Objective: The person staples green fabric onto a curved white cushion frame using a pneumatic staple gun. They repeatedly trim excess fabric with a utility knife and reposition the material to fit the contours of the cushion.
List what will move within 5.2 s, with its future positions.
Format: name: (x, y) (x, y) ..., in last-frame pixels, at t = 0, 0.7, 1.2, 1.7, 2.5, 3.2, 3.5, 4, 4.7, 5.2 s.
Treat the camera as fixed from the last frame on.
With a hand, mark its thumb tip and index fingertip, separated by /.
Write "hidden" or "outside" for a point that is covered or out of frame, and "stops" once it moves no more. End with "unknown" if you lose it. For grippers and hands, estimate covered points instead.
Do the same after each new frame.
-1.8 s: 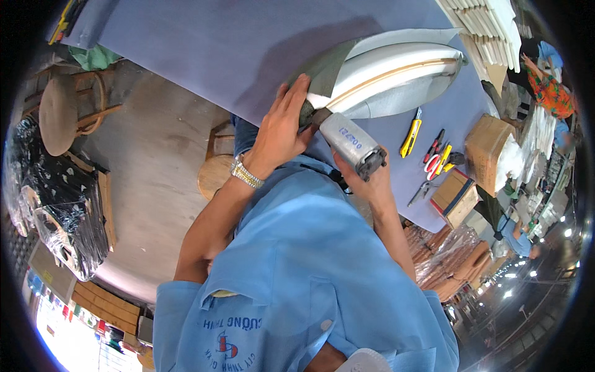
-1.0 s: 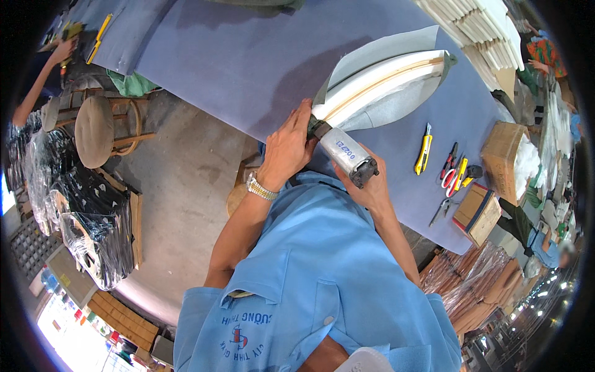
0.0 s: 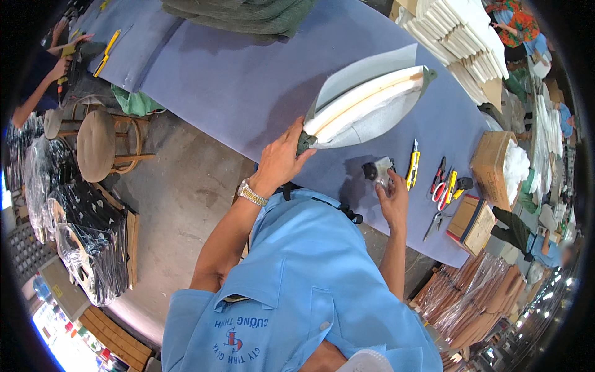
green fabric-covered cushion: (366, 100) (368, 107) (370, 114) (373, 122) (360, 135) (362, 136) (368, 127) (367, 120) (336, 131) (329, 164)
silver pneumatic staple gun: (381, 173) (384, 188) stops
left hand: (315, 152)/(301, 117) (315, 156)/(302, 122) (313, 162)/(300, 127) (320, 169)/(308, 130) (325, 188)/(334, 151) (324, 191)/(330, 148) (315, 173)/(319, 134) (298, 167)/(300, 127) (248, 184)/(253, 160) (304, 164)/(330, 106)
right hand: (378, 184)/(388, 172) (420, 367)/(431, 348) (384, 364)/(376, 348) outside/(348, 370) outside/(312, 354) (448, 225)/(422, 221) (416, 124)/(415, 116) (422, 100)/(429, 100) (407, 114)/(402, 117) (380, 153)/(378, 155)

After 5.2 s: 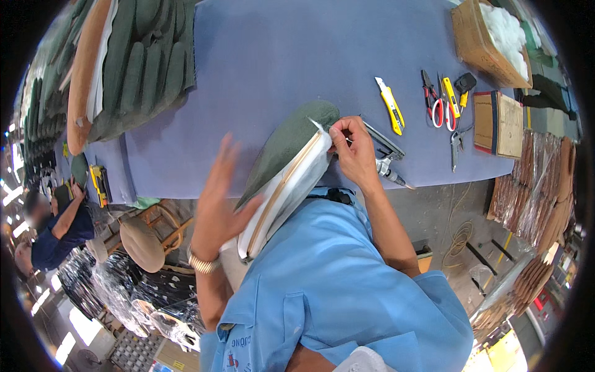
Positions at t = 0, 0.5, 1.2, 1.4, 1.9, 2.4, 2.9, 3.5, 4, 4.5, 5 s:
green fabric-covered cushion: (286, 177) (293, 174) (284, 176) (283, 173) (281, 173) (295, 179) (297, 174) (290, 167) (287, 161) (287, 161) (291, 155)
silver pneumatic staple gun: (382, 156) (382, 156) (382, 156) (382, 156) (382, 156) (369, 150) (371, 141) (358, 159) (351, 152) (343, 158) (322, 149)
left hand: (259, 198)/(235, 143) (317, 153)/(324, 115) (315, 118)/(313, 98) (328, 92)/(331, 84) (320, 125)/(320, 96) (322, 135)/(315, 100) (325, 136)/(316, 103) (319, 141)/(318, 103) (315, 142)/(315, 101) (307, 142)/(307, 107) (305, 141)/(305, 112)
right hand: (331, 130)/(333, 132) (336, 131)/(337, 133) (325, 127)/(328, 134) (322, 124)/(324, 130) (324, 124)/(322, 133) (344, 148)/(356, 131) (361, 160)/(373, 128) (349, 173)/(351, 136) (343, 164)/(341, 129) (335, 174)/(342, 132) (312, 178)/(322, 128)

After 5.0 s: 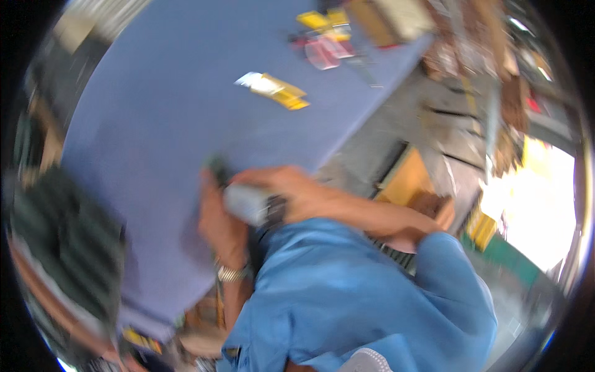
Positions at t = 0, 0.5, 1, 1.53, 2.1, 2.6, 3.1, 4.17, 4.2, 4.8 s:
green fabric-covered cushion: (234, 219) (235, 223) (254, 234) (259, 257) (249, 244) (253, 231) stops
silver pneumatic staple gun: (249, 203) (296, 164) (286, 143) stops
yellow utility knife: (275, 90) (275, 90) (275, 90) (256, 89) (173, 252) (232, 216) (238, 216) (246, 228) (244, 229) (231, 236)
left hand: (234, 194)/(211, 173) (210, 185)/(189, 166) (243, 200)/(203, 193) (224, 232)/(200, 209) (178, 262)/(188, 243) (239, 224)/(219, 209) (245, 231)/(223, 214) (252, 241)/(232, 223) (252, 241)/(232, 224) (240, 236)/(209, 220)
right hand: (265, 226)/(234, 182) (277, 177)/(264, 146) (260, 164)/(249, 150) (261, 109)/(257, 88) (250, 199)/(252, 202) (242, 184)/(247, 188) (242, 185)/(245, 189) (247, 184)/(247, 188) (247, 184)/(247, 187) (245, 193)/(242, 183)

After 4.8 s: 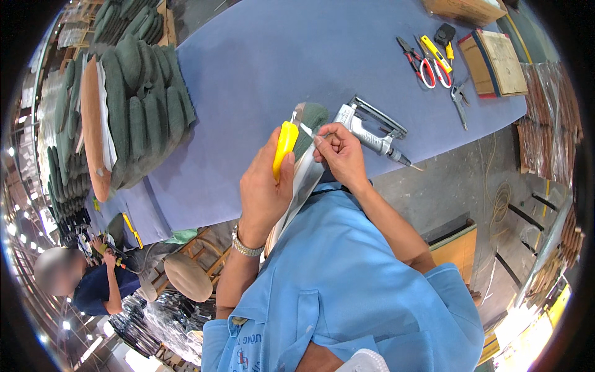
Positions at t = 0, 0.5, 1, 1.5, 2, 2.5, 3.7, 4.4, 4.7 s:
yellow utility knife: (285, 146) (336, 161) (326, 175) (323, 178) (322, 183) (354, 169) (374, 102) stops
white padding scrap: hidden hidden hidden hidden hidden hidden (289, 195) (295, 126) (379, 105)
left hand: (291, 157)/(276, 127) (316, 152)/(320, 126) (308, 138)/(309, 133) (307, 140)/(308, 136) (306, 143)/(306, 139) (302, 161)/(304, 155) (293, 154)/(292, 141) (293, 134)/(300, 128) (313, 153)/(308, 125)
right hand: (315, 139)/(317, 132) (330, 155)/(318, 155) (315, 178)/(322, 163) (315, 181)/(321, 171) (314, 186)/(317, 174) (342, 169)/(341, 159) (297, 214)/(299, 209) (305, 143)/(298, 123) (386, 118)/(385, 110)

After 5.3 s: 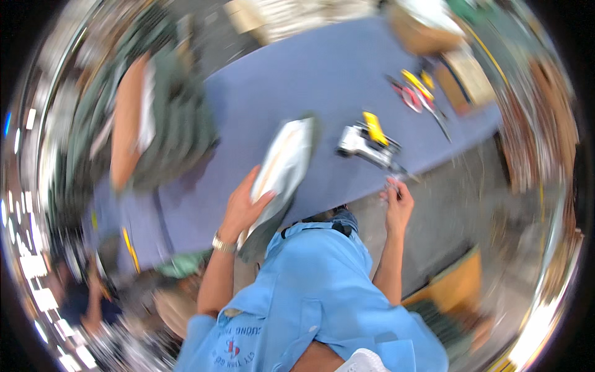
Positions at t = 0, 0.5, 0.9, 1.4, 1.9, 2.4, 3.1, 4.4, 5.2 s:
green fabric-covered cushion: (281, 181) (301, 214) (301, 214) (301, 214) (303, 207) (275, 192) (222, 164) (310, 149) (305, 158)
yellow utility knife: (375, 127) (375, 127) (375, 127) (375, 127) (375, 127) (375, 127) (375, 127) (371, 128) (311, 112)
white padding scrap: (398, 177) (236, 221) (291, 267) hidden hidden hidden hidden hidden hidden
left hand: (272, 194)/(257, 168) (227, 224)/(232, 214) (289, 273)/(289, 272) (260, 222)/(262, 222) (244, 236)/(251, 227) (210, 231)/(226, 217) (197, 172)/(180, 160) (289, 105)/(287, 92) (283, 105)/(280, 105)
right hand: (389, 187)/(387, 180) (239, 223)/(231, 220) (250, 258)/(235, 252) (283, 180)/(272, 164) (351, 121)/(353, 120) (286, 163)/(269, 139) (274, 146)/(268, 142) (368, 138)/(375, 125) (296, 106)/(301, 112)

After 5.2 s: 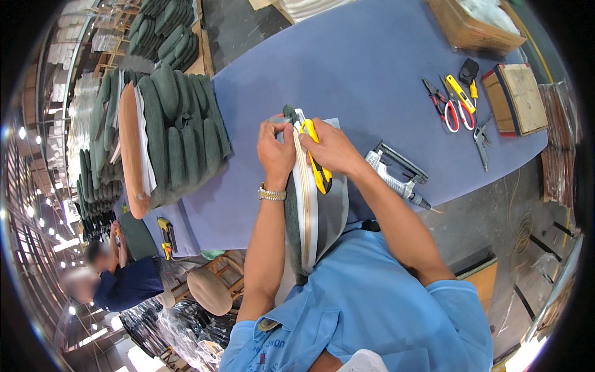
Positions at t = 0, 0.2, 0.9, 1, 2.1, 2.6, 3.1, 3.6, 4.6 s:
green fabric-covered cushion: (311, 195) (309, 197) (308, 197) (308, 197) (310, 186) (318, 198) (318, 198) (318, 198) (279, 207)
yellow utility knife: (315, 153) (312, 156) (313, 155) (312, 155) (330, 160) (405, 144) (413, 147) stops
small fabric scrap: hidden hidden hidden hidden (279, 119) (262, 239) hidden hidden hidden
left hand: (289, 127)/(286, 126) (286, 127)/(283, 127) (288, 123)/(282, 125) (286, 124)/(283, 129) (274, 122)/(273, 126) (259, 241)/(262, 242) (332, 248)/(334, 247) (274, 226)/(274, 225) (274, 259)/(285, 248)
right hand: (301, 135)/(310, 135) (299, 140)/(309, 139) (298, 141)/(307, 139) (297, 141)/(306, 139) (314, 144)/(317, 138) (392, 118)/(390, 115) (350, 126)/(358, 124) (335, 133)/(342, 124) (325, 217)/(317, 209)

